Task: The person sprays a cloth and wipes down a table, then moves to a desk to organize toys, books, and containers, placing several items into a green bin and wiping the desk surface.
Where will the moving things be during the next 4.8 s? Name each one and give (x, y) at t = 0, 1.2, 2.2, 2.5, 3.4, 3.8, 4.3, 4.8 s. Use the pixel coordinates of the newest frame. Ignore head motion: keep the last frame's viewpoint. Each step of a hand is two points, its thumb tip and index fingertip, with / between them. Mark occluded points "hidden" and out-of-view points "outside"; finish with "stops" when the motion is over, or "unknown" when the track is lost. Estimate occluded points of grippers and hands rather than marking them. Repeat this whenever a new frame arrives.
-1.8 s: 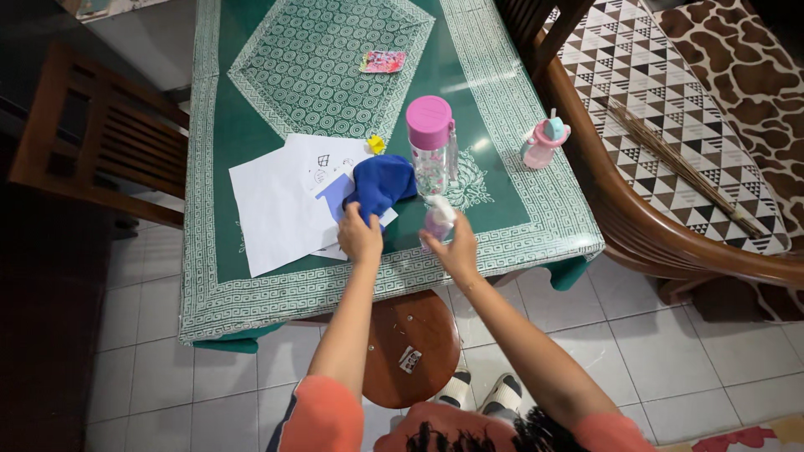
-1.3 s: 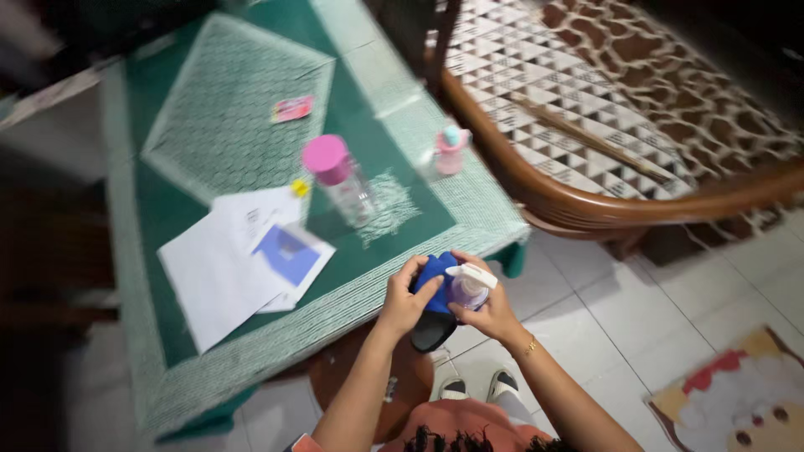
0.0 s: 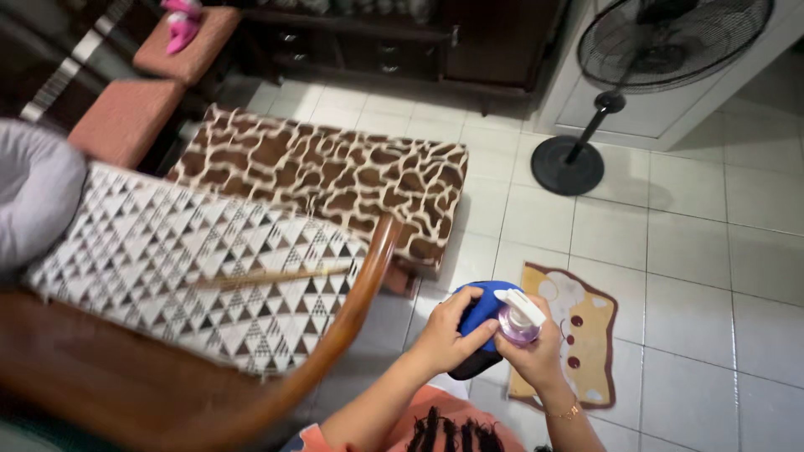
blue cloth: (480, 320) (508, 93) outside outside outside outside outside outside
small purple spray bottle: (518, 319) (521, 124) (413, 19) (396, 5) (264, 0) outside outside outside
left hand: (494, 329)/(486, 302) (506, 120)/(493, 111) (401, 11)/(387, 11) outside (237, 4)/(229, 5) (201, 2)/(197, 4) outside outside
right hand: (495, 331)/(512, 299) (507, 136)/(516, 110) (410, 29)/(404, 10) (394, 16)/outside (261, 12)/outside (225, 3)/outside outside outside

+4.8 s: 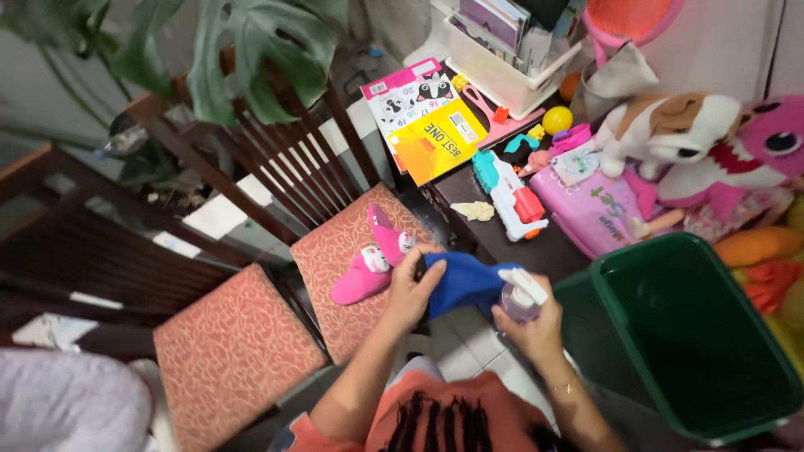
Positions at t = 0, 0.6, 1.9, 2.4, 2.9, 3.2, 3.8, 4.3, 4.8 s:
blue cloth: (462, 284) (555, 326) (726, 416) (762, 428) stops
small purple spray bottle: (521, 296) (634, 430) outside (692, 432) (708, 397) (716, 405) (745, 410) hidden hidden
green plastic bin: (685, 336) (685, 336) (665, 290) (656, 287) (671, 294) (678, 303) (664, 294) stops
white and teal toy water gun: (507, 195) (507, 195) (507, 195) (507, 195) (507, 195) (507, 195) (507, 195) (519, 208) (510, 186)
left hand: (442, 263)/(439, 258) (563, 285)/(573, 266) (599, 320)/(605, 305) (596, 317)/(595, 298) (616, 330)/(617, 316) (610, 331)/(620, 317) (524, 225)/(518, 214) (534, 228)/(527, 233) (508, 198)/(515, 199)
right hand: (494, 308)/(516, 278) (577, 427)/(634, 390) (716, 432)/outside (649, 405)/(684, 411) (662, 377)/(722, 378) (657, 385)/(720, 388) (803, 438)/outside (643, 230)/(666, 217) (621, 208)/(638, 195)

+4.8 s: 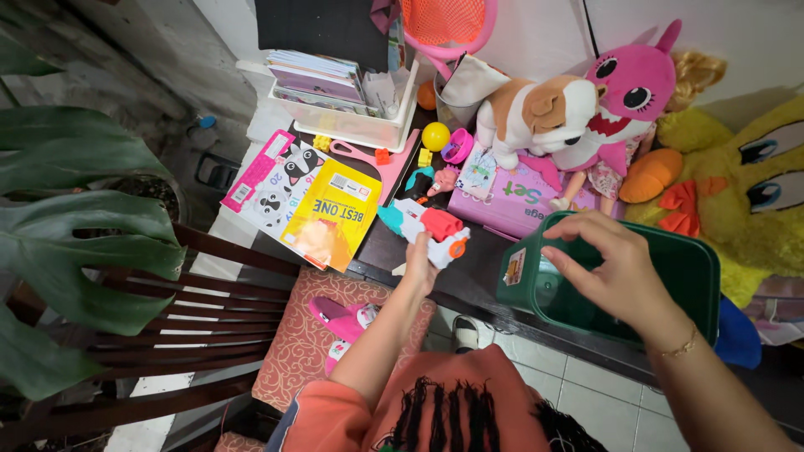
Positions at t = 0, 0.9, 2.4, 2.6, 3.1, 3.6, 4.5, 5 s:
white and teal toy water gun: (425, 229) (463, 186) (580, 263) stops
pink and green toy figure: (442, 182) (442, 182) (442, 182) (442, 182) (444, 180) (443, 180) (442, 180) (514, 223)
small white picture card: (477, 173) (477, 173) (477, 173) (477, 173) (477, 173) (473, 184) (448, 237) (448, 237)
left hand: (428, 234)/(434, 228) (420, 255)/(411, 205) (416, 238)/(414, 226) (410, 247)/(406, 236) (457, 189)/(439, 179) (445, 195)/(442, 190) (438, 203)/(438, 171) (519, 258)/(509, 210)
right hand: (547, 255)/(554, 236) (510, 241)/(503, 205) (567, 265)/(560, 257) (575, 267)/(558, 248) (570, 269)/(571, 248) (580, 261)/(584, 241) (558, 255)/(563, 234) (528, 261)/(537, 192)

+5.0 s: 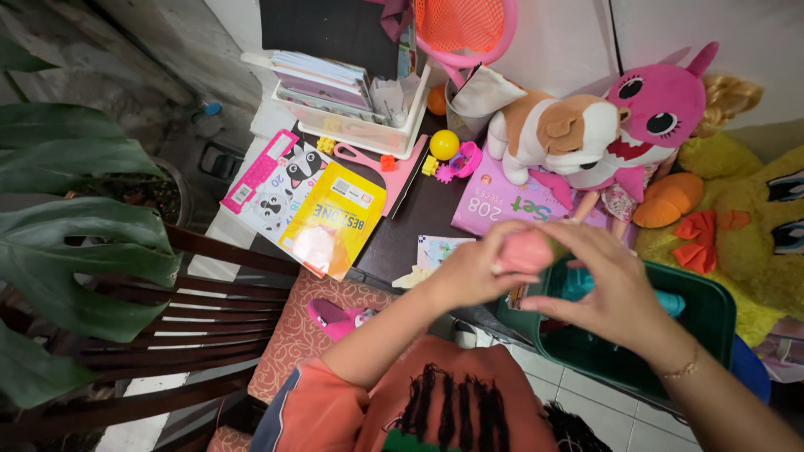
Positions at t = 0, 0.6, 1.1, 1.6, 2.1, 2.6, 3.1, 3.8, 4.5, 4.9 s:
pink and green toy figure: (523, 252) (611, 317) (542, 312) stops
pink toy cup: (465, 159) (468, 161) (469, 154) (470, 153) (587, 281) (599, 308) (591, 324) stops
small yellow toy block: (430, 166) (430, 166) (430, 166) (430, 166) (430, 166) (430, 166) (430, 166) (442, 171) (444, 158) (643, 251)
pink squeegee: (392, 173) (392, 173) (392, 173) (392, 173) (392, 173) (392, 173) (392, 173) (403, 167) (423, 172) (423, 172)
left hand: (524, 283)/(517, 231) (481, 162)/(468, 143) (477, 170)/(468, 152) (468, 176)/(462, 162) (539, 283)/(546, 282) (555, 306)/(569, 287) (423, 190)/(403, 156) (435, 188)/(442, 152) (445, 171)/(439, 143) (617, 274)/(654, 239)
right hand: (535, 296)/(551, 226) (587, 335)/(601, 303) (565, 322)/(577, 290) (586, 293)/(599, 272) (610, 251)/(601, 214) (589, 293)/(587, 278) (563, 290)/(569, 273) (566, 298)/(568, 280) (600, 285)/(602, 268) (602, 255)/(603, 221)

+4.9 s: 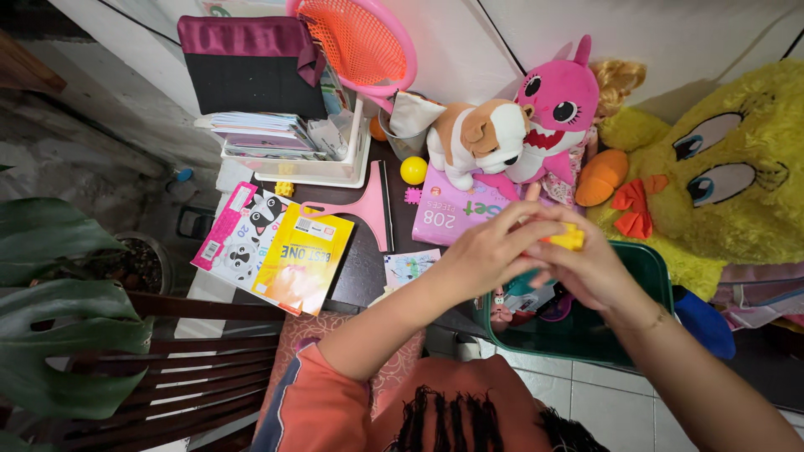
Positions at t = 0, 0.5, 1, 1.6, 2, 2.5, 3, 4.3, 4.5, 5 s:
pink and green toy figure: (500, 311) (500, 311) (500, 311) (500, 311) (500, 311) (533, 299) (573, 285) (597, 290) (587, 291) (615, 283)
small yellow toy block: (568, 237) (547, 317) stops
pink toy gear: (412, 196) (415, 193) (417, 192) (519, 245) (562, 316) hidden hidden hidden hidden hidden
yellow ball: (413, 171) (413, 171) (413, 171) (413, 171) (414, 187) (415, 200) (449, 237) hidden hidden hidden
pink squeegee: (367, 207) (367, 207) (367, 207) (367, 207) (367, 207) (367, 207) (367, 207) (367, 207) (380, 211) (384, 204)
left hand: (545, 264)/(560, 226) (423, 194)/(411, 186) (424, 198)/(405, 189) (507, 254)/(499, 249) (421, 188)/(425, 179) (415, 216)/(420, 184) (458, 262)/(448, 214) (372, 229)/(370, 233) (395, 229)/(372, 231) (405, 227)/(371, 221)
right hand: (537, 248)/(534, 217) (548, 300)/(552, 260) (555, 282)/(556, 257) (531, 262)/(527, 212) (567, 317)/(547, 293) (510, 318)/(507, 309) (582, 315)/(566, 271) (575, 279)/(569, 268) (565, 278)/(556, 269) (593, 270)/(587, 259)

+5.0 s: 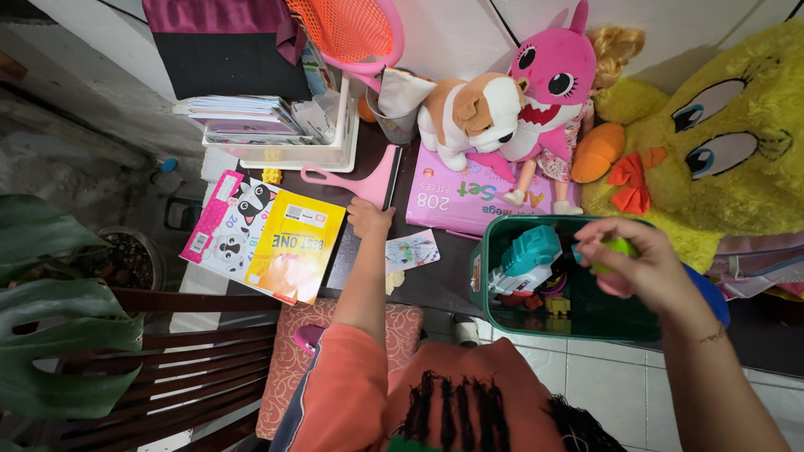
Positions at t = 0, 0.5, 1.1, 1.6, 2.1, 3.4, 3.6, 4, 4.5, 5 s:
pink and green toy figure: (611, 261) (550, 257) hidden hidden hidden (391, 318) (420, 247) (431, 244) (414, 242) (414, 242)
pink squeegee: (372, 186) (351, 201) (688, 246) (628, 276) (594, 284) (594, 284) (594, 284) (594, 284) hidden hidden
yellow book: (295, 246) (295, 246) (295, 246) (295, 246) (295, 246) (309, 249) (300, 251) (302, 252) (310, 245) (241, 233)
left hand: (395, 210)/(360, 205) (391, 225)/(375, 217) (521, 258)/(502, 219) (503, 249)/(497, 225) (400, 244)/(397, 239) (301, 266)/(275, 285) (297, 271)/(257, 282) (320, 273)/(277, 260) (327, 270)/(286, 260) (259, 269)/(260, 265)
right hand: (588, 249)/(581, 238) (523, 265)/(516, 246) (669, 273)/(686, 262) (658, 262)/(665, 265) (645, 275)/(645, 277) (394, 316)/(401, 297) (387, 243)/(389, 232) (405, 231)/(404, 222) (281, 45)/outside (263, 20)/(261, 9)

